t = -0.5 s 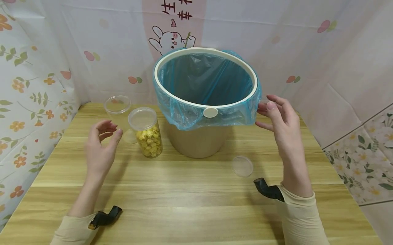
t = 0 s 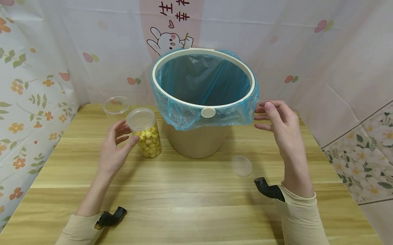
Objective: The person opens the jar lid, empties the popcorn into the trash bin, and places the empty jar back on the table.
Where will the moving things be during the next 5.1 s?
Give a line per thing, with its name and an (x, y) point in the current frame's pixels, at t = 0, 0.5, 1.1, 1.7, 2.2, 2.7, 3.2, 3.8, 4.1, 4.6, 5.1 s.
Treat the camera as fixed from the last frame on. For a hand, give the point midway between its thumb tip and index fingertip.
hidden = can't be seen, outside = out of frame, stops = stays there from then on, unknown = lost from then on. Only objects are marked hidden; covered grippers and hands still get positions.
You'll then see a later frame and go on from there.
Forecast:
clear plastic popcorn jar: (146, 135) (146, 135) (146, 134) (148, 137) (149, 143) (163, 149) (178, 160) (185, 164) stops
clear round jar lid: (141, 118) (141, 118) (142, 117) (143, 119) (149, 125) (169, 136) (192, 150) (208, 155) (212, 157) stops
left hand: (133, 128) (144, 130) (147, 128) (148, 130) (152, 137) (168, 148) (185, 160) (196, 162) (200, 162) stops
right hand: (265, 106) (264, 110) (261, 112) (259, 114) (254, 119) (244, 133) (232, 144) (220, 150) (216, 152) (212, 155) (210, 158)

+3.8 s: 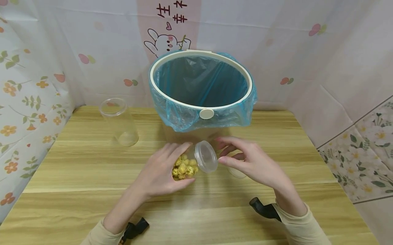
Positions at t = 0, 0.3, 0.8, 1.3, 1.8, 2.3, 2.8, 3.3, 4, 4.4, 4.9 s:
clear round jar lid: (206, 157) (210, 158) (211, 158) (211, 160) stops
right hand: (219, 151) (214, 153) (210, 156) (209, 159) (212, 153) (211, 157) (211, 160) (214, 151) (211, 160) (213, 152) (211, 153)

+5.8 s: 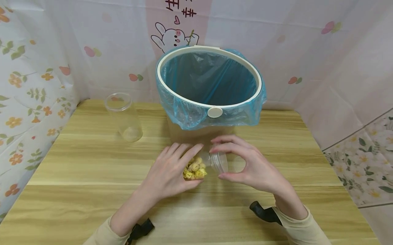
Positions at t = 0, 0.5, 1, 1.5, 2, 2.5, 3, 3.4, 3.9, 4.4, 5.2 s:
clear round jar lid: (221, 161) (222, 159) (227, 157) (238, 155) (248, 157) (256, 158) (262, 161) (264, 163) (264, 163) (265, 165) (266, 167)
right hand: (217, 166) (219, 167) (225, 158) (237, 155) (245, 157) (252, 158) (258, 161) (260, 164) (260, 167) (259, 161) (261, 137)

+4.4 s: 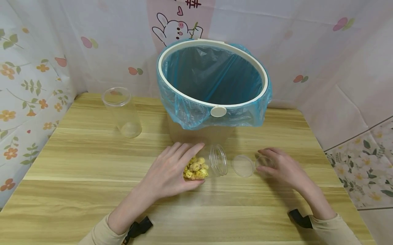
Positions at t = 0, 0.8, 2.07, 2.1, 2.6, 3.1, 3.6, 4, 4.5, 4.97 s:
clear plastic popcorn jar: (190, 166) (192, 168) (194, 170) (194, 170) (192, 166) (177, 154) (163, 134) (150, 116) (148, 79) (161, 56)
left hand: (206, 164) (207, 164) (209, 167) (209, 167) (207, 162) (190, 150) (175, 133) (162, 112) (159, 77) (174, 53)
right hand: (260, 161) (263, 137) (273, 102) (273, 101) (270, 95) (268, 93) (264, 94) stops

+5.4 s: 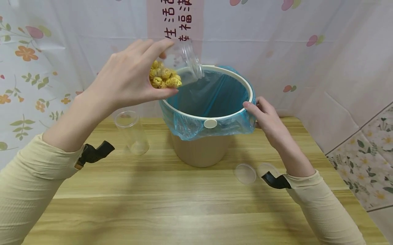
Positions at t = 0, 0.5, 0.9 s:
clear plastic popcorn jar: (163, 70) (168, 69) (172, 72)
left hand: (177, 68) (186, 68) (190, 71)

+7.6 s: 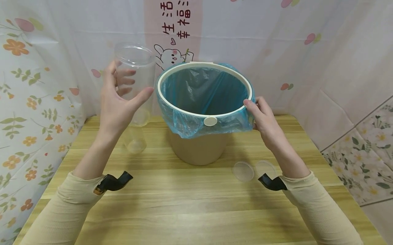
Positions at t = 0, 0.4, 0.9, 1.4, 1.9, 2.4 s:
clear plastic popcorn jar: (136, 85) (139, 101) (144, 119) (149, 129) (150, 134) (154, 137)
left hand: (139, 74) (140, 92) (145, 110) (150, 121) (152, 127) (156, 132)

